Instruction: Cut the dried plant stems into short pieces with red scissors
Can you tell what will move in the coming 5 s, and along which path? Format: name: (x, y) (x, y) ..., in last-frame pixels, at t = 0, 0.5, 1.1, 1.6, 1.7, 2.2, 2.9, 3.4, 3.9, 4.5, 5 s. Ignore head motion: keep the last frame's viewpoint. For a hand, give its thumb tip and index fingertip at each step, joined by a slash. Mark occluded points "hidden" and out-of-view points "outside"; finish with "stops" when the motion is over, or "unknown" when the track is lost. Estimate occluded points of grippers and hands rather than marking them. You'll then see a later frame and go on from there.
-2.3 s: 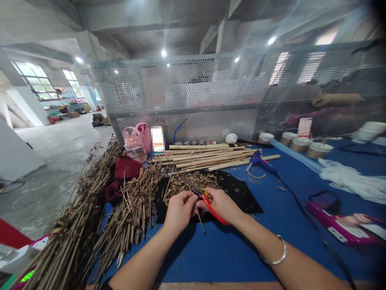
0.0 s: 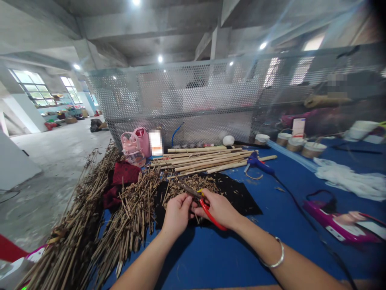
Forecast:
thin dried plant stem: (196, 217) (196, 214) (195, 212) (194, 209) (194, 207) (193, 206) (192, 201) (193, 201) (193, 202) (189, 201) (192, 202)

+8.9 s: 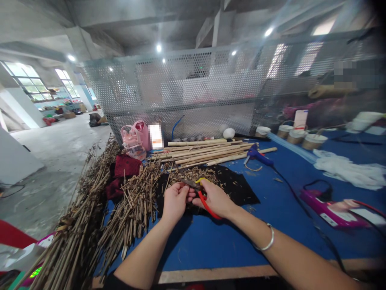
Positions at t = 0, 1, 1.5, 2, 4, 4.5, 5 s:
red-handled scissors: (200, 191) (199, 191) (199, 191) (200, 195) (258, 168) (220, 179) (211, 170)
thin dried plant stem: hidden hidden hidden hidden hidden (188, 191) (179, 192)
left hand: (191, 185)/(191, 187) (189, 183)/(190, 187) (186, 181)/(188, 188) (184, 183)/(189, 188) (199, 202)/(196, 200) (185, 171)/(185, 172) (181, 176)/(180, 175)
right hand: (194, 200)/(201, 193) (194, 202)/(198, 192) (192, 199)/(202, 197) (191, 204)/(200, 197) (257, 163)/(245, 172) (212, 181)/(222, 186) (200, 177)/(206, 181)

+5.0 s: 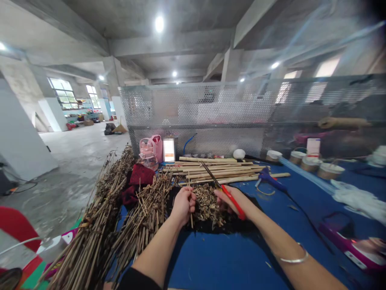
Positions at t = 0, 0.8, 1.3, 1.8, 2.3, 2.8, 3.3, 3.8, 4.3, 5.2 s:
red-handled scissors: (223, 188) (217, 201) (217, 203) (218, 201) (216, 200) (216, 200) (213, 201) (213, 202) stops
thin dried plant stem: (191, 206) (214, 228) (223, 233) (219, 231) (214, 231) (213, 227) (210, 226) (209, 226) stops
left hand: (193, 190)/(192, 190) (212, 201)/(210, 197) (219, 207)/(216, 201) (218, 206)/(216, 202) (214, 204)/(211, 200) (216, 205)/(213, 199) (211, 202)/(207, 198) (210, 202)/(206, 197) (208, 201)/(210, 198) (207, 200)/(206, 197)
right hand: (212, 194)/(217, 199) (209, 208)/(214, 202) (207, 210)/(213, 204) (208, 208)/(216, 204) (207, 203)/(217, 206) (207, 207)/(216, 204) (205, 209)/(213, 201) (205, 206)/(214, 205) (205, 210)/(211, 203) (203, 211)/(211, 202)

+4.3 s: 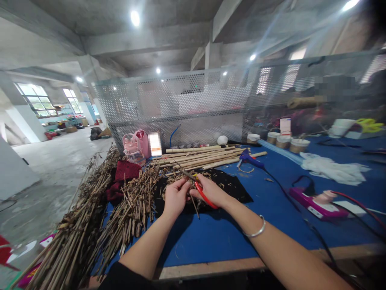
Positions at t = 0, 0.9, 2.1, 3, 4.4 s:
left hand: (191, 183)/(193, 181) (189, 182)/(190, 180) (190, 183)/(191, 179) (190, 183)/(193, 189) (185, 180)/(188, 178)

